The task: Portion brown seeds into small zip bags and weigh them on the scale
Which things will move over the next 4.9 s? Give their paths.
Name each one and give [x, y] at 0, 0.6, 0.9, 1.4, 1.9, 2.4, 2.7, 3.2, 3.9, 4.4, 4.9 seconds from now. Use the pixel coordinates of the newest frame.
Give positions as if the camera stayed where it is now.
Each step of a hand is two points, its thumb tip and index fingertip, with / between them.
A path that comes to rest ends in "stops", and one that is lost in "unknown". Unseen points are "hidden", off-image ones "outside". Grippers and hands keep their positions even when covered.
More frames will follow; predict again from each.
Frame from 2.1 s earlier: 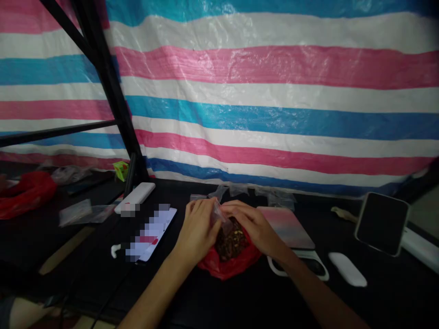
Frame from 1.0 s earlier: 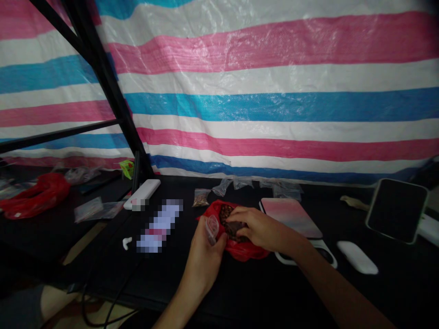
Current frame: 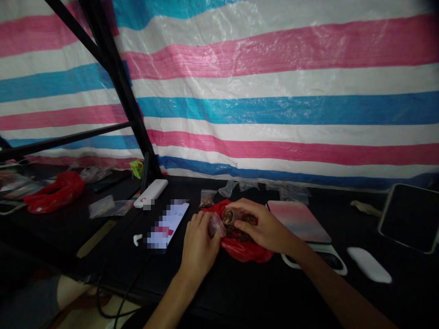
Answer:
small clear zip bag: [216, 226] [217, 231] [214, 231] [212, 225] [210, 226] [207, 228] [207, 225] [204, 224] [213, 230] [208, 226] [210, 230]
small clear plastic scoop cup: [229, 218] [224, 227] [222, 226] [241, 216] [238, 220] [236, 225] [234, 225] [238, 219] [220, 225] [234, 216] [237, 232]
left hand: [216, 227]/[219, 222] [229, 231]/[226, 220] [229, 230]/[225, 224] [223, 226]/[214, 226] [222, 232]/[216, 227] [224, 227]/[215, 224] [224, 228]/[216, 226] [214, 221]/[208, 217] [222, 233]/[223, 220] [217, 221]/[213, 224] unknown
right hand: [235, 223]/[225, 211] [232, 227]/[215, 221] [230, 228]/[219, 222] [251, 220]/[237, 215] [246, 226]/[231, 219] [242, 232]/[230, 224] [239, 230]/[229, 220] [240, 224]/[229, 215] [229, 230]/[213, 218] [241, 217]/[231, 213] [247, 237]/[233, 229]

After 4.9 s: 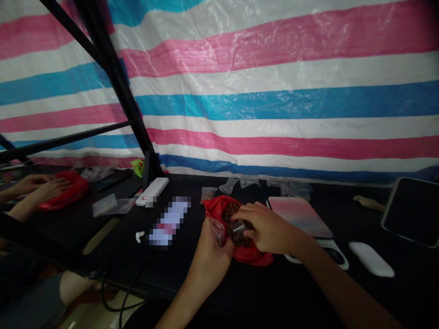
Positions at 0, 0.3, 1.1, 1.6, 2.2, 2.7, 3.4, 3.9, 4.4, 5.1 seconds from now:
small clear zip bag: [210, 226] [212, 229] [205, 221] [209, 224] [211, 222] [215, 228] [211, 221] [207, 223] [202, 225] [203, 220]
small clear plastic scoop cup: [238, 228] [236, 223] [235, 219] [239, 222] [232, 210] [220, 221] [245, 209] [245, 195] stops
red plastic bag of brown seeds: [239, 232] [239, 232] [239, 232] [239, 232] [239, 232] [239, 232] [239, 232] [238, 228] [231, 221] [229, 214]
right hand: [247, 232]/[233, 224] [244, 226]/[233, 220] [241, 222]/[232, 216] [246, 228]/[237, 221] [242, 217]/[231, 208] [237, 219]/[218, 214] [253, 213]/[239, 204] [253, 199]/[239, 191] stops

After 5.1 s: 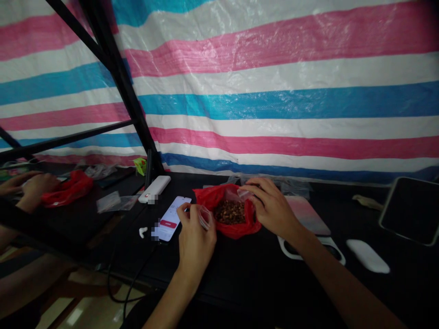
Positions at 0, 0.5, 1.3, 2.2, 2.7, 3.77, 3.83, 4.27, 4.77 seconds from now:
small clear zip bag: [204, 218] [213, 223] [213, 220] [207, 218] [216, 222] [214, 225] [215, 224] [212, 224] [217, 227]
small clear plastic scoop cup: [244, 194] [244, 212] [240, 215] [239, 212] [226, 210] [239, 211] [239, 214] [235, 219] [238, 214]
left hand: [209, 214]/[206, 212] [224, 225]/[218, 220] [223, 224]/[220, 219] [219, 217]/[213, 211] [222, 220]/[221, 217] [221, 221]/[216, 220] [223, 223]/[218, 221] [223, 222]/[218, 221] [225, 228]/[221, 224]
right hand: [253, 196]/[239, 191] [252, 214]/[239, 208] [247, 219]/[236, 214] [241, 217]/[231, 209] [234, 214]/[226, 204] [248, 212]/[233, 207] [248, 216]/[232, 212] [240, 219]/[230, 217] [247, 217]/[233, 213]

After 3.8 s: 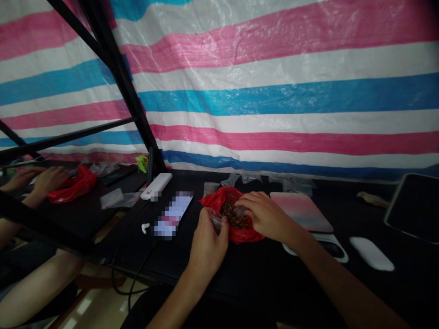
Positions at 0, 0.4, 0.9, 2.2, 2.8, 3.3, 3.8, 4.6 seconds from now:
small clear zip bag: [216, 220] [213, 220] [218, 223] [220, 221] [213, 216] [210, 217] [204, 218] [218, 217]
small clear plastic scoop cup: [240, 210] [236, 215] [239, 211] [226, 218] [233, 211] [230, 219] [243, 208] hidden
left hand: [223, 219]/[219, 217] [224, 218]/[218, 217] [225, 224]/[222, 220] [231, 217]/[228, 215] [220, 217]/[216, 214] [222, 219]/[215, 213] [211, 213]/[207, 211] [229, 226]/[216, 202]
right hand: [249, 212]/[233, 208] [241, 216]/[231, 213] [248, 213]/[234, 209] [240, 216]/[218, 211] [241, 211]/[230, 207] [237, 222]/[228, 218] [252, 208]/[238, 205] [226, 227]/[226, 226]

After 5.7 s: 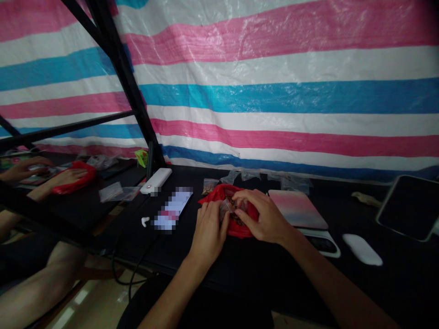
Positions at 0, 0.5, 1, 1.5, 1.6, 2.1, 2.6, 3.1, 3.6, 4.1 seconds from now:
small clear zip bag: [225, 210] [223, 212] [225, 209] [230, 206] [234, 207] [258, 191] [285, 203] [292, 202] [292, 202] [283, 198]
left hand: [226, 214]/[227, 207] [225, 212]/[227, 208] [230, 217]/[227, 200] [229, 217]/[223, 201] [231, 220]/[228, 203] [235, 226]/[231, 199] [224, 221]/[225, 205] [232, 230]/[240, 233] [234, 236]/[244, 223] [243, 239]/[252, 226]
right hand: [238, 211]/[233, 203] [239, 207]/[234, 202] [234, 210]/[232, 210] [227, 222]/[228, 192] [226, 218]/[225, 199] [258, 181]/[251, 167] [289, 202]/[275, 191] [304, 208]/[283, 187] [305, 211]/[284, 188] [281, 203]/[272, 192]

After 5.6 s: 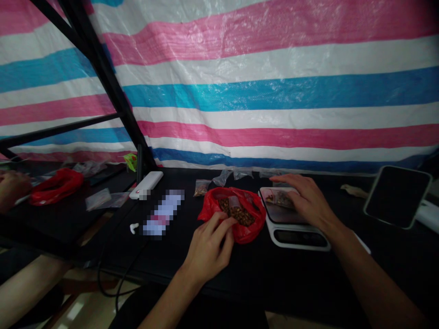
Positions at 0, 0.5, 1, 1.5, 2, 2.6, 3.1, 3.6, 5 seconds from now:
small clear zip bag: [278, 199] [277, 199] [278, 195] [255, 211] [259, 207] [267, 200] [280, 198] [288, 202] [283, 199]
left hand: [228, 232]/[238, 223] [228, 233]/[238, 225] [229, 235]/[238, 226] [233, 238]/[242, 228] [234, 239]/[244, 230] [231, 237]/[241, 228] [234, 237]/[243, 226] [238, 237]/[244, 230] [217, 193]/[222, 188]
right hand: [290, 193]/[271, 181] [284, 202]/[265, 183] [273, 198]/[270, 193] [258, 210]/[243, 201] [257, 208]/[250, 207] [264, 202]/[254, 193] [280, 197]/[265, 187] [263, 228]/[237, 221] [284, 205]/[274, 183]

